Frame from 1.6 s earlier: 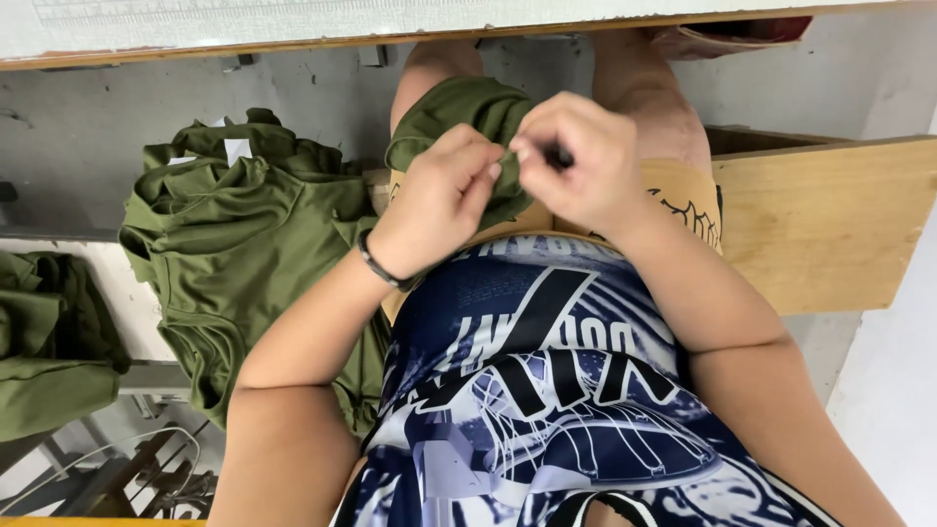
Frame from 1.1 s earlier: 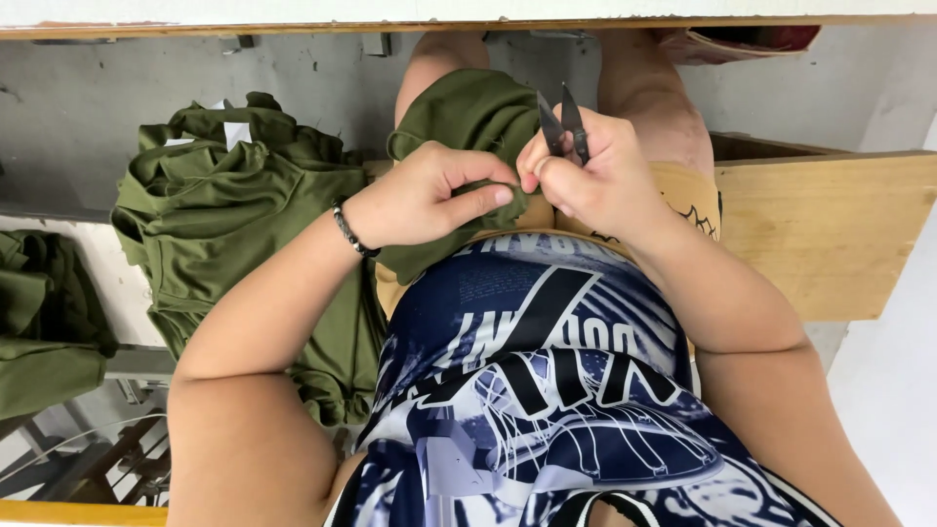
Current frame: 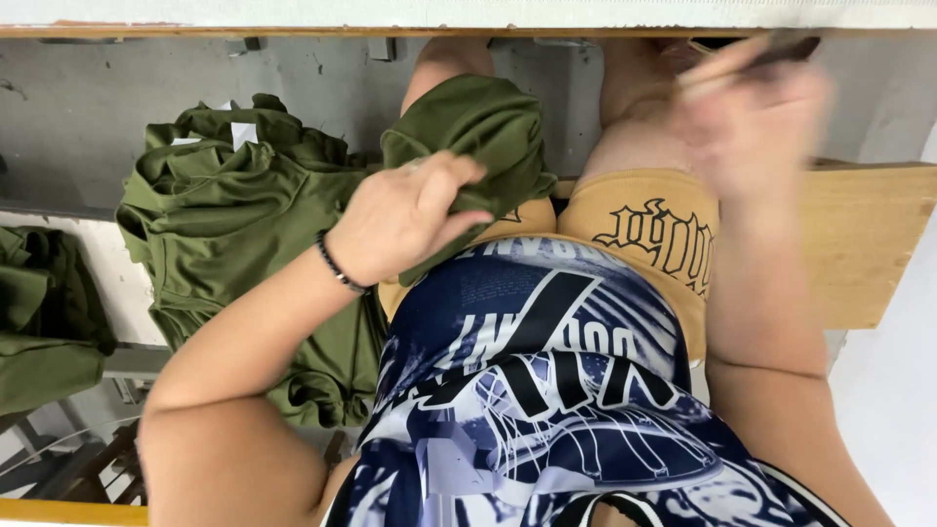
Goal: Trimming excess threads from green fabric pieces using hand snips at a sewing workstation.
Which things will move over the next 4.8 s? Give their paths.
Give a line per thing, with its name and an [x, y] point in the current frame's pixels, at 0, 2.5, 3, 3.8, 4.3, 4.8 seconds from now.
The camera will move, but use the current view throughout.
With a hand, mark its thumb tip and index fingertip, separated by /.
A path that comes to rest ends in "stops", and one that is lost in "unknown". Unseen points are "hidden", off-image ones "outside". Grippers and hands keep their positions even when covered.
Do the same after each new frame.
black thread snips: [776, 56] outside outside outside outside [616, 36]
olive green shirt: [468, 139] outside outside outside outside outside
right hand: [701, 105]/[710, 112] outside outside outside outside [588, 30]/outside

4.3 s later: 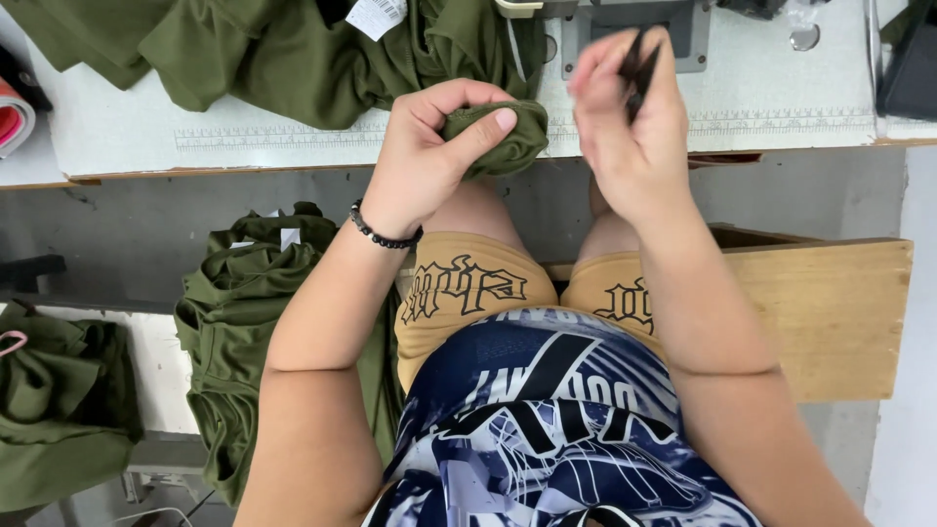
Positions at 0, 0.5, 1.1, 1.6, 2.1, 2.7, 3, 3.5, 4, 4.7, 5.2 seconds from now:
black thread snips: [638, 73] [569, 158] [573, 165] [575, 164] [581, 187] [577, 166] [576, 165] [582, 163] [615, 136] [618, 120] [607, 68]
olive green shirt: [381, 62] [383, 69] [389, 69] [391, 71] [393, 71] [391, 74] [393, 73] [394, 72] [397, 73] [404, 68] [394, 68]
left hand: [511, 118]/[513, 111] [516, 132]/[521, 122] [522, 141]/[527, 129] [523, 147]/[528, 133] [535, 157]/[535, 150] [527, 155]/[529, 144] [528, 158]/[530, 144] [535, 160]/[536, 151] [549, 160]/[539, 153] [531, 155]/[545, 139] [525, 155]/[529, 137]
right hand: [582, 88]/[599, 89] [549, 156]/[537, 131] [551, 157]/[542, 132] [551, 156]/[546, 136] [553, 151]/[549, 157] [561, 170]/[547, 150] [559, 170]/[548, 148] [563, 160]/[552, 155] [595, 155]/[579, 143] [587, 159]/[583, 155] [579, 108]/[571, 114]

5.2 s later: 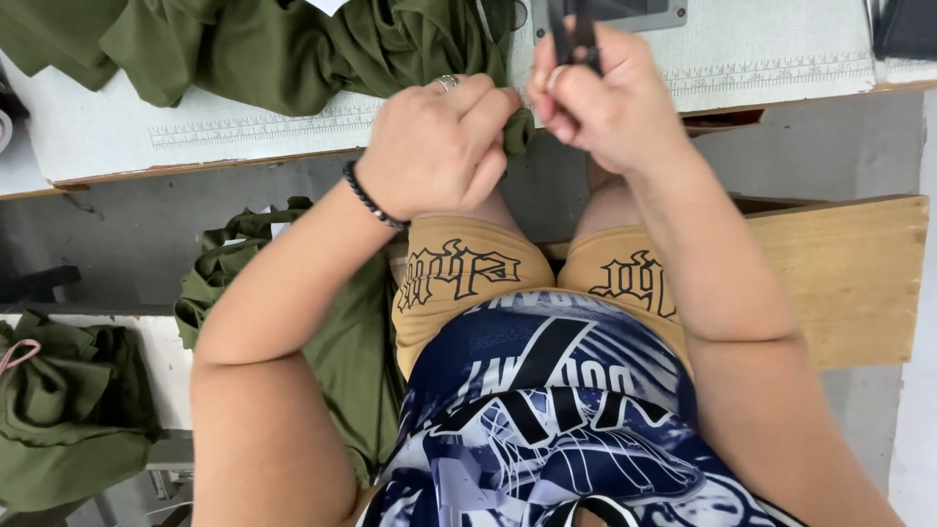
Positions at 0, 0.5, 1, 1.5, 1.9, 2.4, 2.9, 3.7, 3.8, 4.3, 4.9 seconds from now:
black thread snips: [574, 35] [640, 29] [710, 33] [641, 76] [575, 79] [561, 139] [560, 143] [632, 76] [616, 102] [584, 107] [575, 49]
left hand: [497, 134]/[500, 114] [467, 119]/[478, 102] [468, 102]/[446, 91] [496, 94]/[482, 98] [505, 113]/[505, 108] [510, 125]/[511, 115] [513, 126]/[512, 119] [530, 118]/[523, 116] [529, 115]/[521, 109] [531, 107]/[518, 122] [487, 82]/[501, 81]
right hand: [549, 80]/[541, 87] [629, 58]/[614, 50] [697, 7]/[689, 33] [605, 73]/[610, 49] [547, 88]/[536, 85] [538, 143]/[528, 116] [537, 147]/[526, 116] [627, 44]/[596, 84] [624, 61]/[597, 96] [554, 118]/[562, 129] [546, 53]/[548, 61]

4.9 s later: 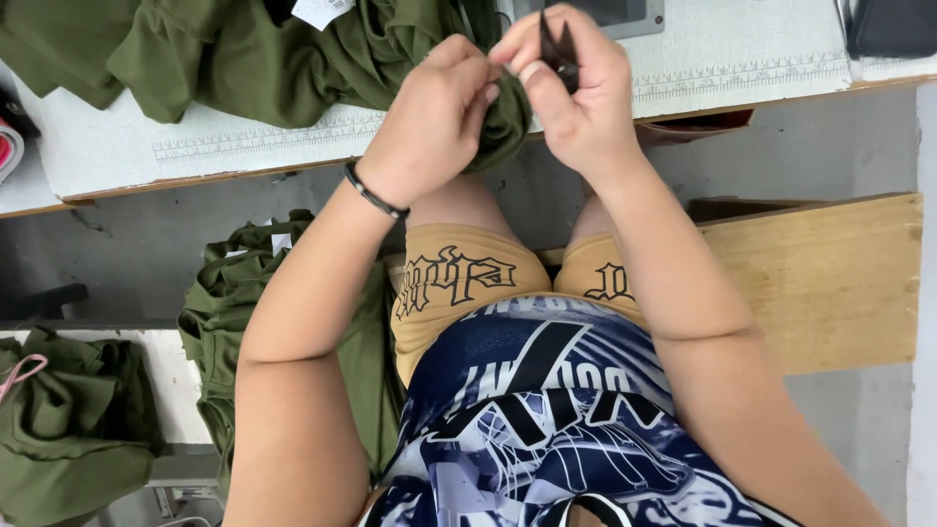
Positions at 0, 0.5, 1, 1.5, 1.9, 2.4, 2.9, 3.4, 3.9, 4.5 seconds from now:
black thread snips: [558, 56] [597, 9] [622, 3] [585, 37] [555, 65] [545, 80] outside outside [639, 61] [614, 74]
olive green shirt: [348, 62] [341, 58] [337, 53] [327, 50] [342, 53] [322, 61] [334, 58] [342, 58] stops
left hand: [476, 90]/[490, 88] [510, 94]/[481, 88] [487, 88]/[466, 92] [459, 85]/[435, 67] [508, 122]/[483, 76] [471, 66]/[458, 49] [500, 100]/[484, 91] [499, 125]/[479, 128] [487, 141]/[482, 137] [503, 103]/[480, 87]
right hand: [531, 60]/[532, 67] [576, 47]/[569, 43] [605, 33]/[597, 34] outside [508, 80]/[516, 84] [507, 91]/[523, 95] outside outside [558, 86]/[613, 90] [531, 112]/[588, 102]

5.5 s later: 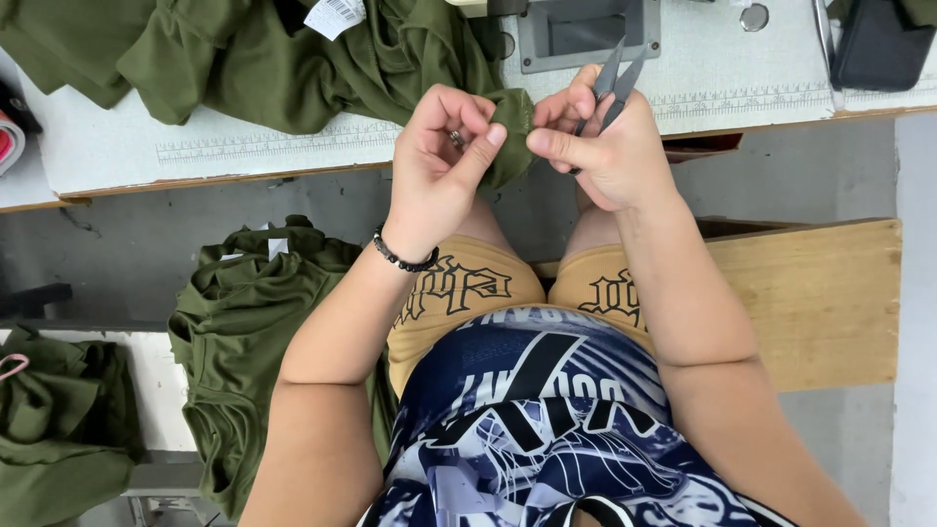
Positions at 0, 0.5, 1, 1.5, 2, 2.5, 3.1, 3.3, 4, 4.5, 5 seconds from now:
black thread snips: [611, 94] [615, 116] [567, 124] [582, 101] [526, 173] [542, 126] [530, 136] [529, 137] [527, 126] [560, 124] [568, 98]
left hand: [498, 128]/[476, 132] [482, 125]/[460, 135] [493, 130]/[496, 120] [494, 110]/[493, 119] [500, 112]/[488, 122] [492, 108]/[491, 107] [478, 111]/[484, 117] [480, 113]/[484, 122] [496, 125]/[499, 131] [474, 117]/[477, 126] [507, 111]/[506, 113]
right hand: [531, 138]/[586, 116] [533, 129]/[587, 130] [530, 127]/[558, 138] [541, 104]/[562, 99] [536, 176]/[491, 159] [547, 145]/[518, 101] [522, 141]/[498, 106] [518, 144]/[497, 111] [522, 125]/[518, 128] [519, 117]/[525, 110] [537, 99]/[531, 105]

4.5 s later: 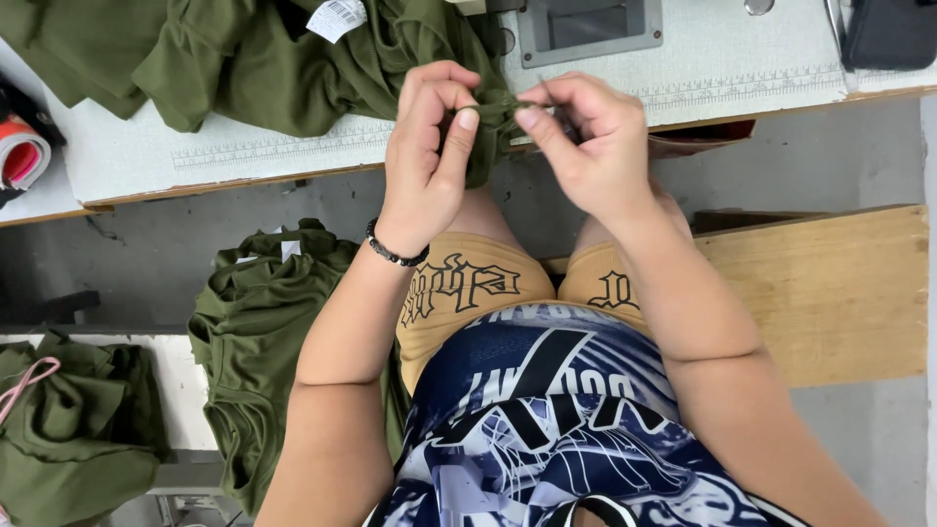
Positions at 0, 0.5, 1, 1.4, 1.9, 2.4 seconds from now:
black thread snips: [559, 117] [567, 91] [543, 125] [545, 130] [541, 128] [536, 120]
left hand: [472, 112]/[476, 121] [504, 105]/[503, 107] [499, 92]/[497, 100] [492, 99]/[497, 102] [488, 103]/[497, 105] [497, 108]/[502, 114]
right hand: [518, 111]/[524, 105] [536, 93]/[530, 99] [533, 126]/[521, 83] [526, 130]/[514, 97] [520, 128]/[509, 108] [530, 113]/[524, 114]

